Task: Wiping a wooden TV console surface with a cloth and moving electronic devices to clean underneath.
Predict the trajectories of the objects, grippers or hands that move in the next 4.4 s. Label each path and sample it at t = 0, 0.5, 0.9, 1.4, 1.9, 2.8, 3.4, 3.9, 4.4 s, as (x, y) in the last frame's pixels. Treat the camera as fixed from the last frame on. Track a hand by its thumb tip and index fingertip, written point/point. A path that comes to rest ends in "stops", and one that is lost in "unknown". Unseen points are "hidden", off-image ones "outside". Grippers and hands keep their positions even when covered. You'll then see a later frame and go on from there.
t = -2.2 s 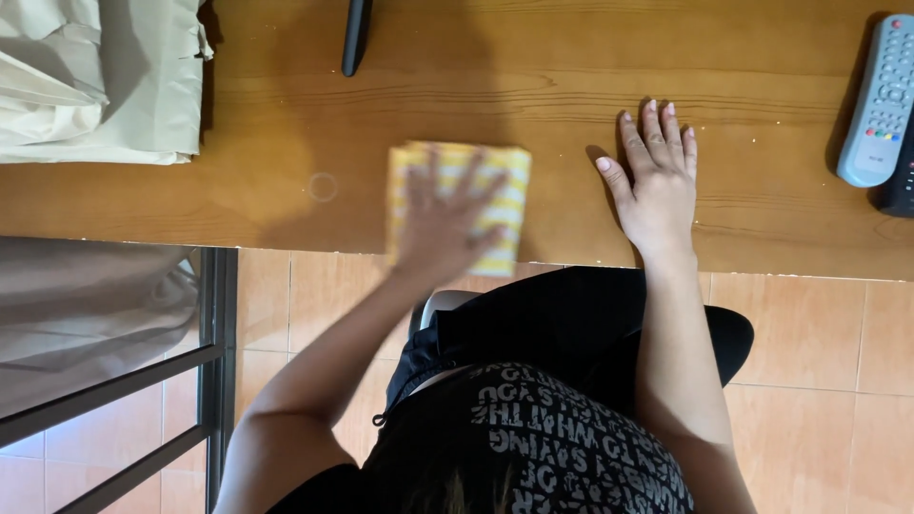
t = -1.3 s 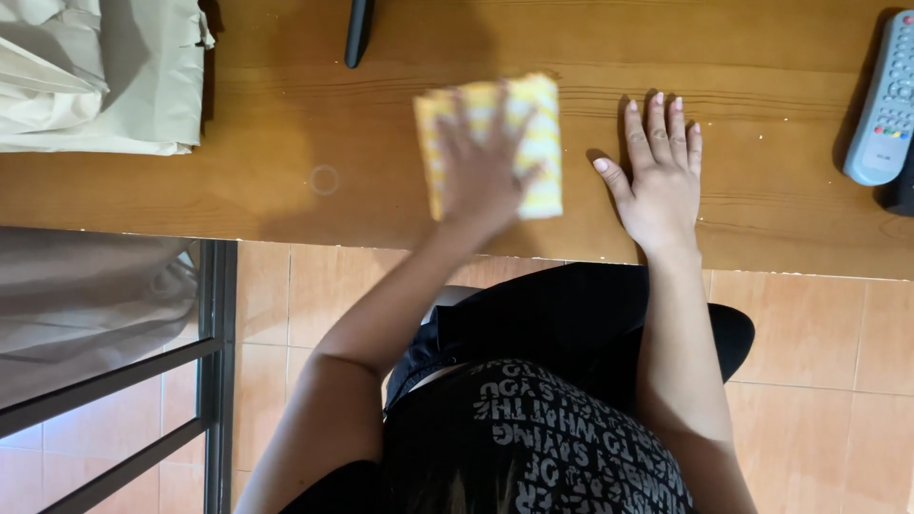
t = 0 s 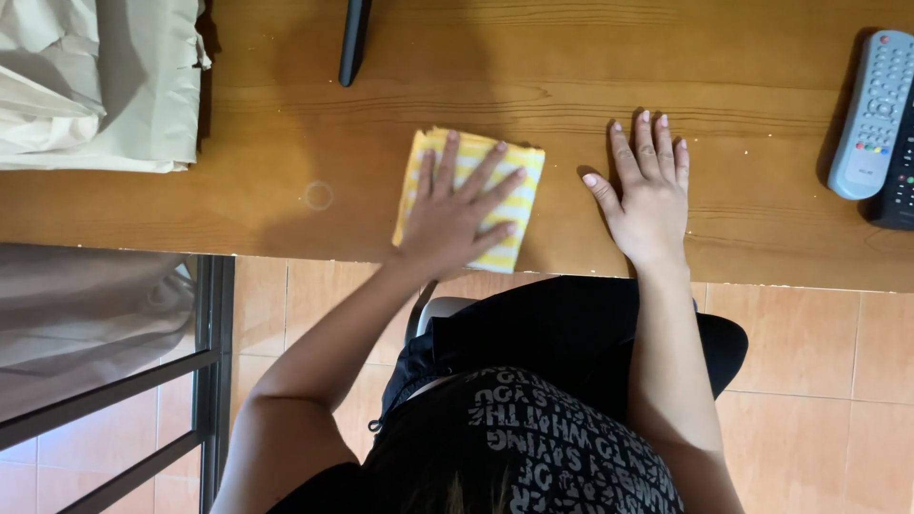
yellow and white striped cloth: (468, 200) (504, 163) (479, 97) (504, 109) (521, 33) (466, 32) (467, 84) (572, 189) (664, 115)
left hand: (517, 227)/(523, 169) (552, 192)/(562, 135) (531, 108)/(520, 50) (564, 130)/(557, 70) (580, 31)/(549, 14) (522, 35)/outside (520, 90)/(505, 34) (581, 194)/(578, 185) (555, 109)/(562, 62)
right hand: (587, 174)/(615, 124) (590, 173)/(617, 123) (589, 173)/(616, 125) (562, 127)/(585, 67) (567, 131)/(588, 77) (604, 108)/(625, 65) (607, 111)/(625, 66) (556, 181)/(582, 132) (597, 112)/(639, 95)

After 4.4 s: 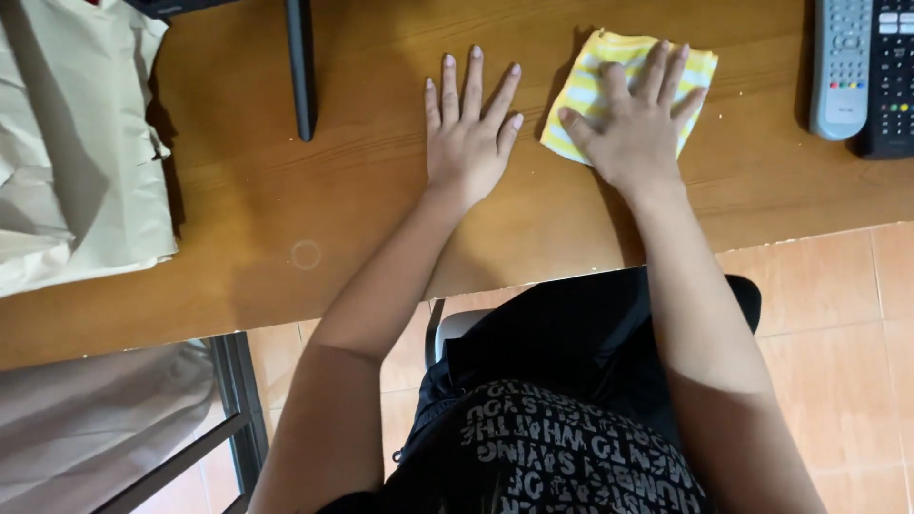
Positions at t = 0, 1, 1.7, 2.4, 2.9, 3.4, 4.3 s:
yellow and white striped cloth: (630, 100) (639, 156) (668, 171) (503, 81) (495, 61) (546, 85) (656, 137)
left hand: (520, 116)/(516, 68) (504, 100)/(495, 60) (518, 128)/(506, 76) (519, 117)/(498, 55) (532, 133)/(505, 67) (536, 142)/(513, 77) (513, 131)/(497, 81)
right hand: (563, 112)/(601, 84) (576, 170)/(602, 107) (605, 178)/(642, 119) (459, 113)/(451, 51) (444, 79)/(449, 18) unknown

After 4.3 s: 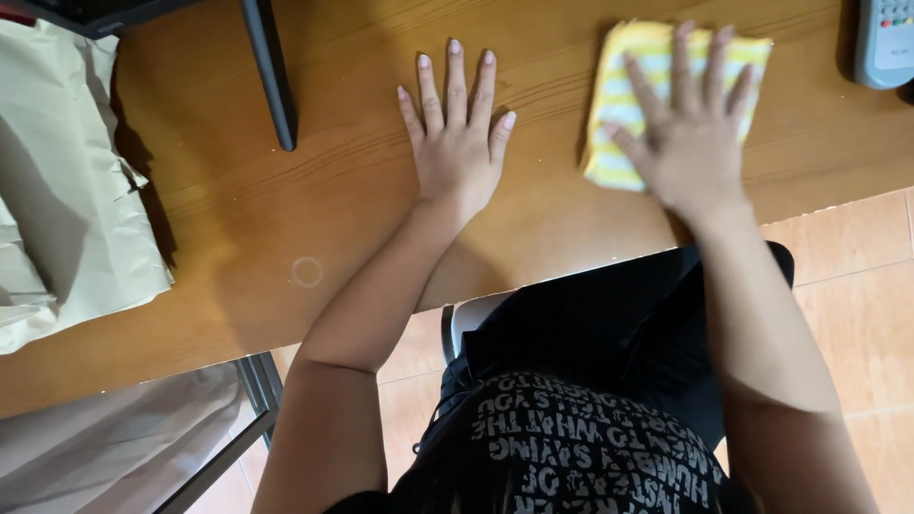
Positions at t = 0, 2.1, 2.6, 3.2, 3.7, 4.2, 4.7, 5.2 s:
yellow and white striped cloth: (676, 109) (736, 101) (736, 101) (736, 101) (730, 78) outside (736, 99) (736, 128)
left hand: (513, 113)/(489, 58) (585, 135)/(572, 64) (577, 137)/(563, 76) (604, 104)/(569, 43) (631, 66)/(603, 46) (648, 34)/outside (641, 19)/outside (642, 23)/outside
right hand: (599, 129)/(621, 57) outside outside outside (664, 90)/(689, 10) (649, 12)/outside (676, 121)/(670, 56) (673, 161)/(664, 93)

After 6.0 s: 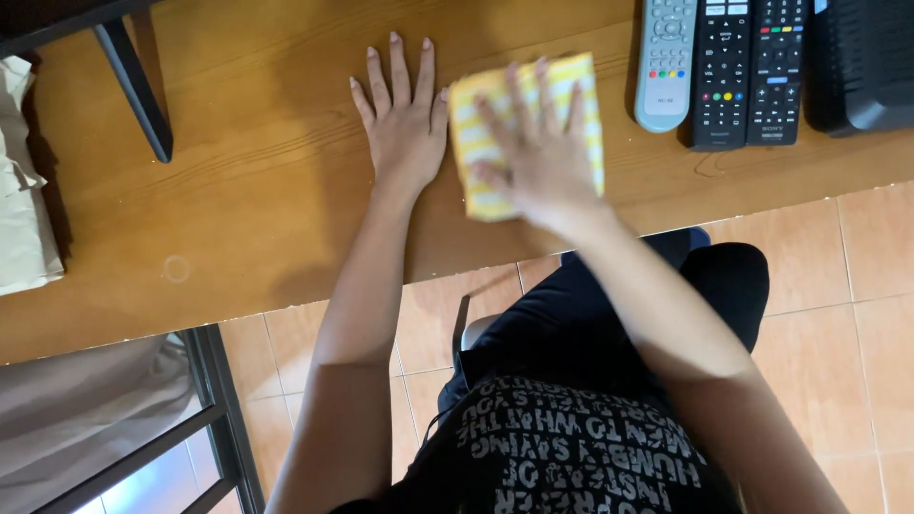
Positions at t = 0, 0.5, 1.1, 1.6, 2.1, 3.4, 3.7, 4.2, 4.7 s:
yellow and white striped cloth: (526, 136) (533, 129) (509, 144) (504, 158) (562, 206) (579, 28) (546, 112) (604, 238) (653, 218)
light gray remote control: (665, 47) (665, 47) (665, 47) (665, 47) (665, 47) (436, 79) (373, 78) (379, 61) (379, 61)
long black remote with white buttons: (723, 50) (723, 50) (723, 50) (723, 50) (723, 50) (723, 50) (723, 50) (723, 50) (603, 36)
left hand: (441, 92)/(427, 42) (441, 88)/(427, 45) (410, 149)/(391, 109) (412, 147)/(394, 104) (434, 138)/(407, 101) (409, 135)/(391, 68) (373, 132)/(330, 71) (738, 146)/(749, 73) (602, 138)/(615, 80)
right hand: (469, 171)/(476, 102) (473, 163)/(480, 94) (459, 180)/(457, 111) (453, 196)/(455, 128) (504, 237)/(507, 170) (517, 37)/outside (493, 139)/(495, 76) (567, 240)/(573, 234) (627, 235)/(613, 210)

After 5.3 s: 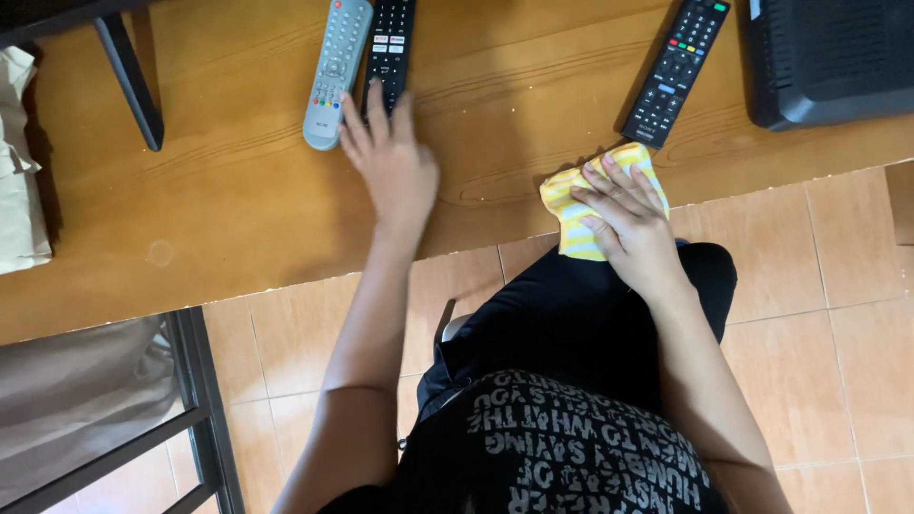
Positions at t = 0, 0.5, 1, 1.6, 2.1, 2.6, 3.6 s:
yellow and white striped cloth: (606, 201) (713, 219) (625, 114) (677, 128) outside (654, 42) (803, 144)
long black remote with white buttons: (386, 71) (497, 59) stops
short black remote with green button: (676, 70) (793, 56) (525, 104) (513, 108) stops
left hand: (418, 153)/(415, 92) (772, 119)/(796, 51) (528, 154)/(531, 103) (625, 89)/(620, 36) (618, 69)/(609, 13) (630, 70)/(613, 15) (624, 83)/(607, 33)
right hand: (587, 215)/(575, 192) (688, 227)/(683, 207) (574, 146)/(583, 69) (622, 156)/(633, 82) (553, 30)/outside unknown

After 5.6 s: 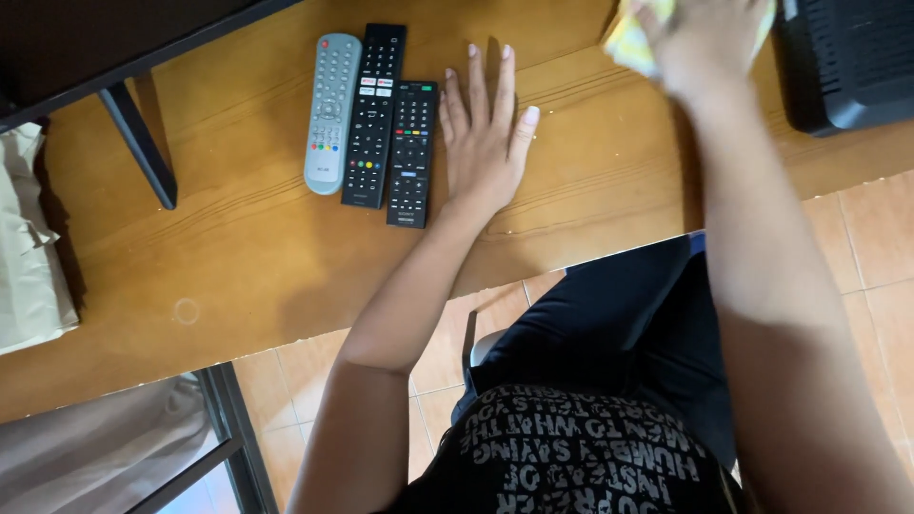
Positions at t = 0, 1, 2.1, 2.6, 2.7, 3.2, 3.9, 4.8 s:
yellow and white striped cloth: hidden (532, 210) (573, 80) (478, 48) (506, 34) (633, 69) (584, 165) (654, 131)
left hand: (533, 109)/(506, 52) (461, 106)/(470, 69) (490, 149)/(465, 103) (494, 149)/(464, 99) (495, 150)/(471, 101) stops

